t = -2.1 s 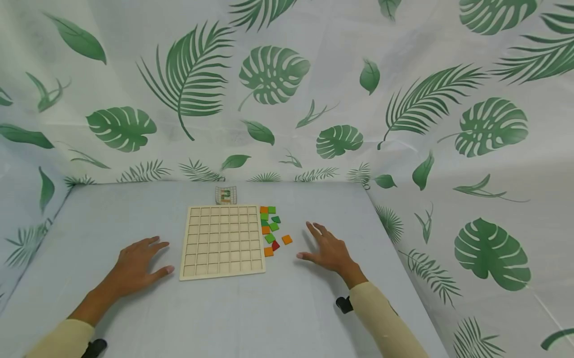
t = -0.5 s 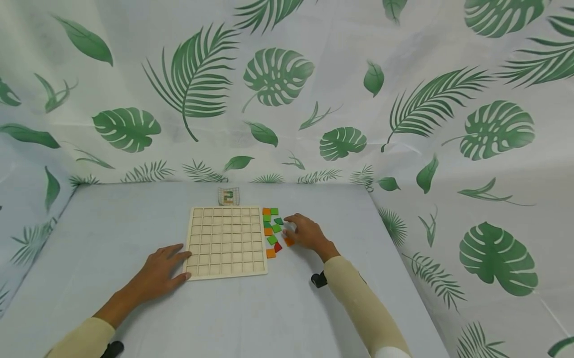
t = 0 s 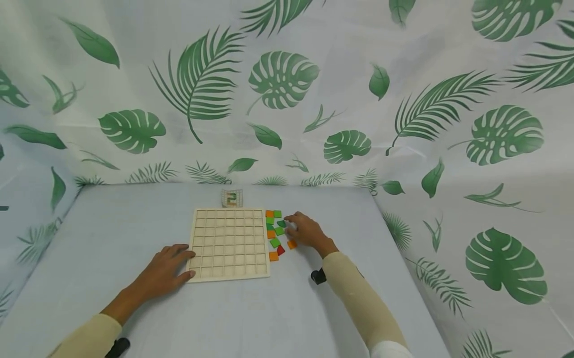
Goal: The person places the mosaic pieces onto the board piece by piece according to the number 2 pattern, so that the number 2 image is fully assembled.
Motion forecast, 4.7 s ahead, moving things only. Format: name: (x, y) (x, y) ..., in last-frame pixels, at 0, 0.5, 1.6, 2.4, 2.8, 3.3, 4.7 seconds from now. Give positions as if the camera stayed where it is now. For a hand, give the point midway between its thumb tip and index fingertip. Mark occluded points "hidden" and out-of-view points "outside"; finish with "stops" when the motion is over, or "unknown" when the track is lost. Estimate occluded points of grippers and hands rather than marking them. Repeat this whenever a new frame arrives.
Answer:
dark green quarter-circle tile: (283, 224) (282, 224) (285, 227) (287, 232) (282, 232) (273, 233) (249, 225)
right hand: (293, 225) (291, 227) (293, 229) (292, 233) (288, 234) (280, 235) (259, 224)

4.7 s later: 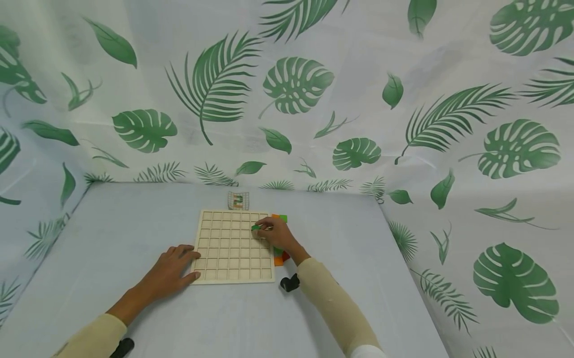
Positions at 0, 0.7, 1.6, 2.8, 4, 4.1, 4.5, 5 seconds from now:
dark green quarter-circle tile: (256, 228) (249, 224) stops
right hand: (265, 228) (258, 223) (256, 225) (255, 225) (271, 219) (276, 219) (291, 219) (293, 219)

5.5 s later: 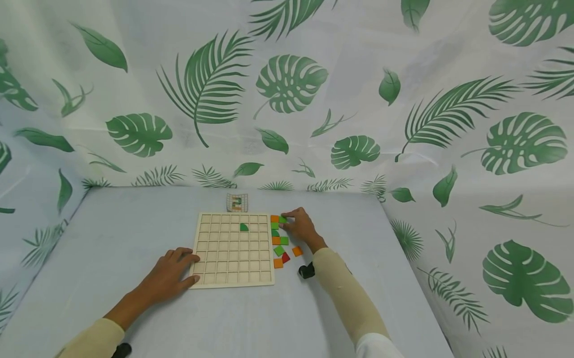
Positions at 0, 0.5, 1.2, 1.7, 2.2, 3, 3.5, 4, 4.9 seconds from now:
light green square tile: (283, 220) (283, 220) (283, 219) (278, 222) (267, 222) (251, 224) (245, 225) (241, 226) (237, 227)
right hand: (291, 219) (291, 220) (290, 218) (285, 222) (275, 223) (260, 224) (255, 224) (251, 225) (248, 225)

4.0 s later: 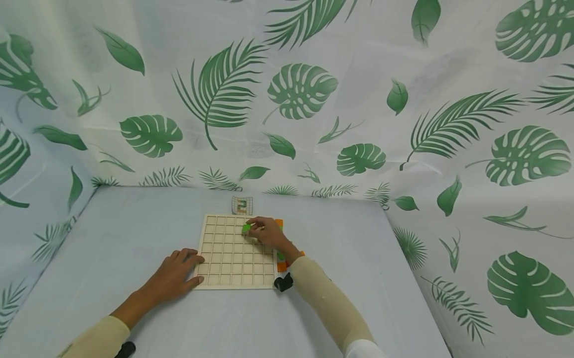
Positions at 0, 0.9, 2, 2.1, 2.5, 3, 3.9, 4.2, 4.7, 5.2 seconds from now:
right hand: (256, 227) (252, 228) (249, 230) (249, 229) (249, 230) (249, 230) (261, 224) (277, 220) (294, 221) (294, 223)

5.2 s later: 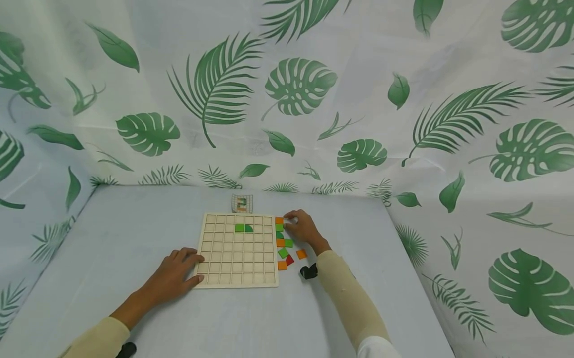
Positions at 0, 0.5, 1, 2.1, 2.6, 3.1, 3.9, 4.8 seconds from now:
orange square tile: (279, 221) (279, 221) (280, 219) (282, 218) (282, 218) (282, 219) (282, 217) (258, 221)
right hand: (295, 221) (294, 218) (293, 218) (293, 218) (292, 218) (292, 219) (292, 217) (269, 220)

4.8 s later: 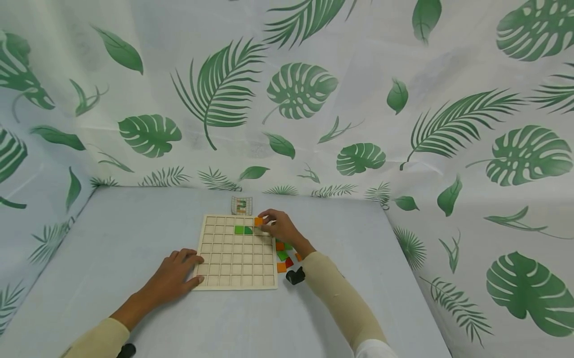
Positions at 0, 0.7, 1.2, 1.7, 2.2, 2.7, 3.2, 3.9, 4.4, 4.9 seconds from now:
orange square tile: (258, 223) (247, 224) (241, 227) (235, 229) (231, 227) stops
right hand: (269, 222) (256, 224) (250, 227) (245, 227) (241, 226) stops

